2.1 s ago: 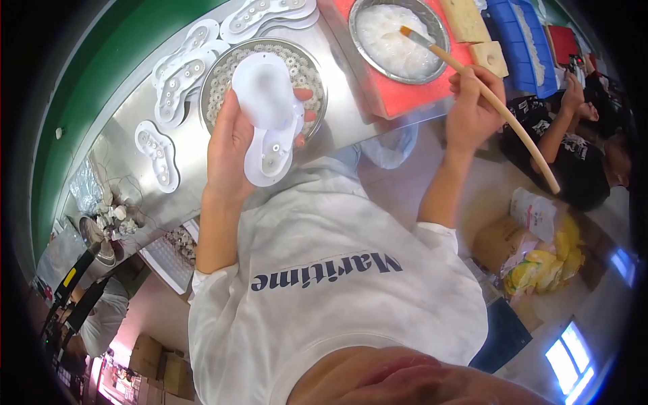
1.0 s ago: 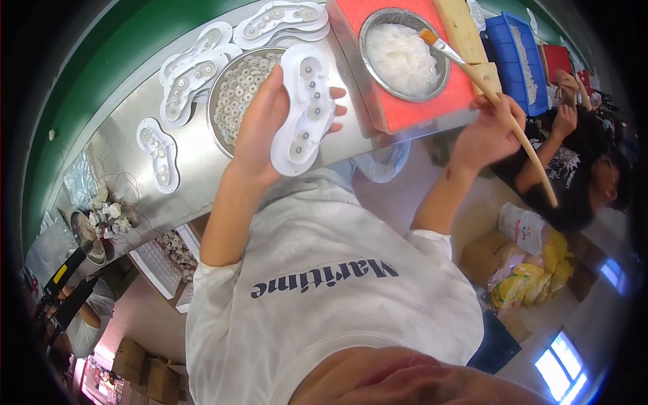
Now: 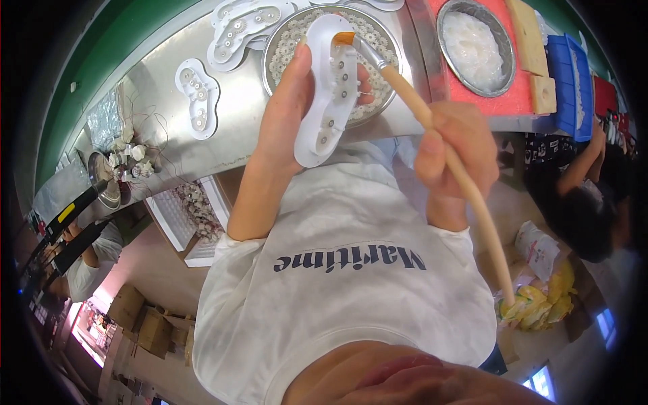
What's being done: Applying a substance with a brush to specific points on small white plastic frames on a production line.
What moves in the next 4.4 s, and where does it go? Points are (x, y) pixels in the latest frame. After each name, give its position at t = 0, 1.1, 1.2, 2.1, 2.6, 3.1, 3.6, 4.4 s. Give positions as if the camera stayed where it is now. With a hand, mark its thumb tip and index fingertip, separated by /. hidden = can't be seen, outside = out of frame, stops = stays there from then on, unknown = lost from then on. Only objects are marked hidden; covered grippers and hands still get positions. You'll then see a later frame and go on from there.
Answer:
long wooden-handled brush: (448, 152) (417, 160) (428, 154) (454, 137) (447, 127) (434, 139) (435, 155) (424, 148)
white plastic gear frame: (330, 89) (315, 90) (310, 93) (309, 89) (304, 87) (288, 79) stops
left hand: (296, 48)/(353, 45) (276, 49)/(328, 37) (265, 53)/(321, 35) (256, 51)/(321, 38) (250, 49)/(317, 29) (240, 40)/(302, 16) (241, 40)/(304, 16) (241, 41)/(298, 19)
right hand: (433, 129)/(447, 112) (395, 129)/(411, 130) (400, 124)/(416, 123) (448, 129)/(443, 102) (429, 106)/(440, 99) (423, 139)/(418, 112) (420, 146)/(416, 122) (393, 120)/(404, 112)

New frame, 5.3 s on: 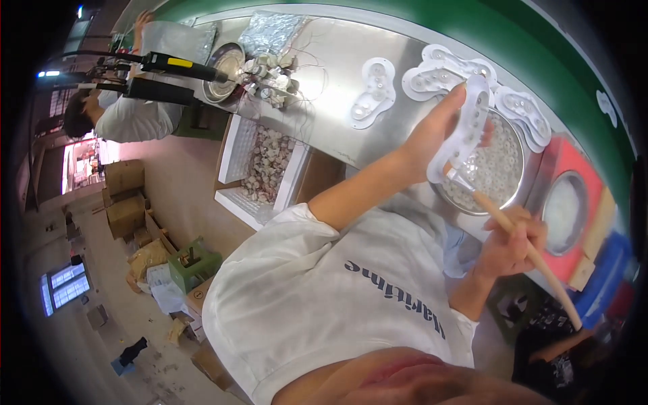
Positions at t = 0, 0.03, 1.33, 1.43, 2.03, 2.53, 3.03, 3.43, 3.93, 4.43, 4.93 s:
long wooden-handled brush: (514, 233) (521, 231) (578, 278) (576, 278) (528, 233) (522, 234) (518, 237) (530, 228) (511, 238) (517, 239) (510, 246)
white plastic gear frame: (466, 130) (467, 128) (483, 168) (491, 161) (466, 137) (463, 136) (457, 129) (455, 135) (454, 139) (453, 146) (453, 148)
left hand: (452, 82)/(485, 101) (453, 82)/(486, 101) (488, 123)/(509, 145) (491, 117)/(514, 141) (454, 80)/(495, 99) (451, 77)/(496, 97) (441, 68)/(487, 84) (453, 75)/(496, 102) (462, 87)/(498, 112) (468, 93)/(501, 121) (470, 99)/(501, 126)
right hand: (526, 225)/(519, 223) (527, 224)/(520, 222) (584, 286)/(579, 280) (581, 293)/(577, 282) (532, 225)/(526, 220) (528, 224)/(522, 217) (514, 228)/(518, 215) (518, 218)/(520, 212) (507, 228)/(515, 219) (508, 225)/(511, 218) (499, 229)/(508, 222)

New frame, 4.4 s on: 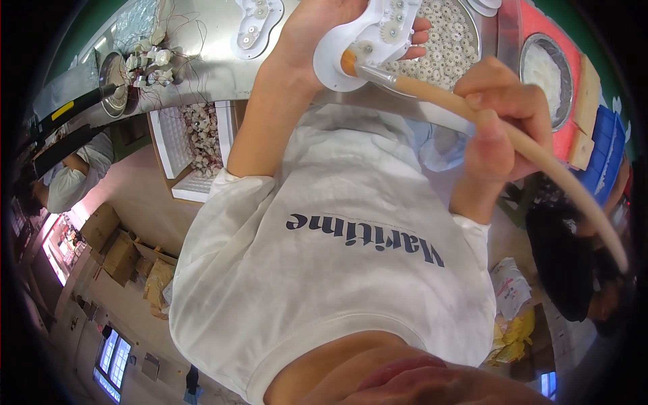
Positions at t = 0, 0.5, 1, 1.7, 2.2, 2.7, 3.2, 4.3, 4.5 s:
long wooden-handled brush: (506, 132) (499, 144) (503, 154) (499, 140) (490, 101) (434, 63) (511, 48) (513, 65) (465, 46)
white plastic gear frame: (373, 28) (374, 32) (372, 33) (354, 17) (326, 3) outside outside hidden hidden
right hand: (487, 113)/(489, 101) (476, 121)/(486, 109) (475, 132)/(483, 119) (468, 108)/(474, 99) (469, 81)/(469, 70) (440, 49)/(439, 41) (530, 48)/(517, 43) (498, 44)/(486, 27) (437, 26)/(447, 12)

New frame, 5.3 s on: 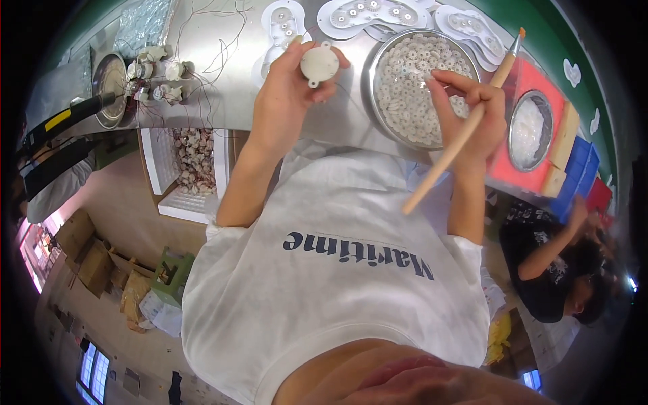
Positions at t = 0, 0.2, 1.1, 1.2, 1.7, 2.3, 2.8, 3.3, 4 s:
long wooden-handled brush: (476, 116) (478, 129) (465, 136) (463, 137) (463, 147) (468, 148) (490, 143) (492, 149) (497, 147)
small white motor with wires: (319, 65) (346, 67) (365, 104) (364, 103) (354, 121) (364, 117) (358, 122) (345, 124) (348, 134)
small white gear: hidden (419, 90) (380, 118) (380, 118) (376, 127) (388, 123) (400, 119) (398, 121) (417, 124)
left hand: (297, 44)/(336, 59) (320, 51)/(361, 58) (359, 105)/(380, 95) (357, 106)/(379, 96) (347, 138)/(366, 96) (360, 141)/(378, 95) (393, 135)/(388, 114) (400, 134)/(395, 106) (395, 132)/(395, 105)
right hand: (430, 83)/(463, 95) (421, 99)/(466, 104) (390, 120)/(444, 110) (389, 121)/(443, 111) (386, 128)/(443, 119) (396, 127)/(450, 118) (411, 132)/(455, 137) (413, 131)/(451, 133) (418, 125)/(462, 96)

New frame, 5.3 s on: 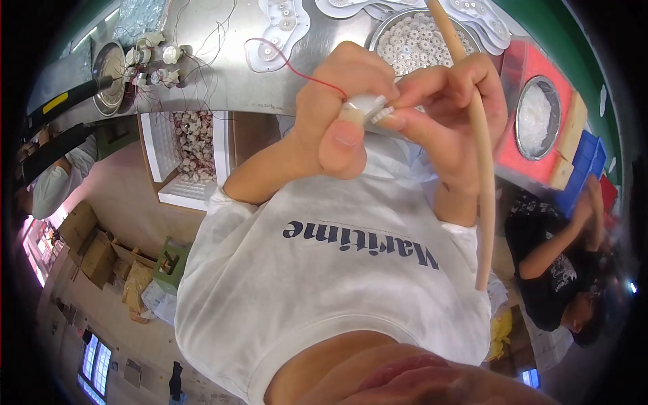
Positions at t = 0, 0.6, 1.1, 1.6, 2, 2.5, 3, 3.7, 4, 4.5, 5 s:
long wooden-handled brush: (479, 122) (467, 85) (512, 55) (555, 127) (564, 105) (559, 156) (556, 195) (556, 201) (555, 202) (553, 184) (554, 219)
small white motor with wires: (362, 108) (340, 55) hidden hidden hidden hidden hidden hidden hidden hidden hidden
white plastic gear frame: (602, 99) (602, 99) (602, 99) (602, 99) (602, 99) (602, 99) (602, 99) (602, 99) (602, 99) (602, 99) (594, 78)
left hand: (350, 118)/(380, 82) (364, 91)/(361, 41) outside unknown
right hand: (385, 111)/(454, 96) (390, 95)/(442, 57) (485, 49)/(497, 50) (550, 92)/(546, 96) (555, 87)/(552, 92) (556, 147)/(549, 138) (553, 193)/(550, 178) (554, 198)/(551, 185) (551, 198)/(550, 183) (550, 176)/(546, 161) (555, 223)/(551, 204)

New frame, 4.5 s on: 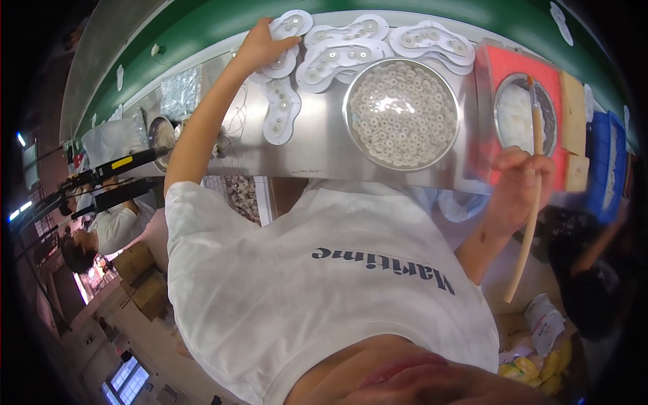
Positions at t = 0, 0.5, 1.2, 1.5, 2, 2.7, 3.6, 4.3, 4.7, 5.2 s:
long wooden-handled brush: (538, 184) (562, 224) (575, 236) (575, 230) (565, 219) (559, 188) (564, 185) (517, 176) (480, 183) (461, 188)
white plastic gear frame: (561, 22) (555, 19) (548, 15) (531, 12) (492, 4) (417, 136) (449, 118) (446, 117) (396, 128) (372, 122)
left hand: (298, 39)/(268, 21) (336, 10)/outside (543, 19)/(530, 1) (525, 11)/outside outside (374, 102)/(413, 98) (406, 85)/(445, 93) (420, 65)/(458, 69) (377, 68)/(406, 49) (352, 72)/(379, 54)
right hand: (529, 176)/(525, 162) (563, 227)/(556, 207) (577, 264)/(577, 233) (579, 257)/(578, 226) (577, 204)/(576, 182) (553, 163)/(554, 159) (556, 159)/(554, 156) (529, 181)/(527, 166) (476, 174)/(475, 161) (453, 177)/(457, 162)

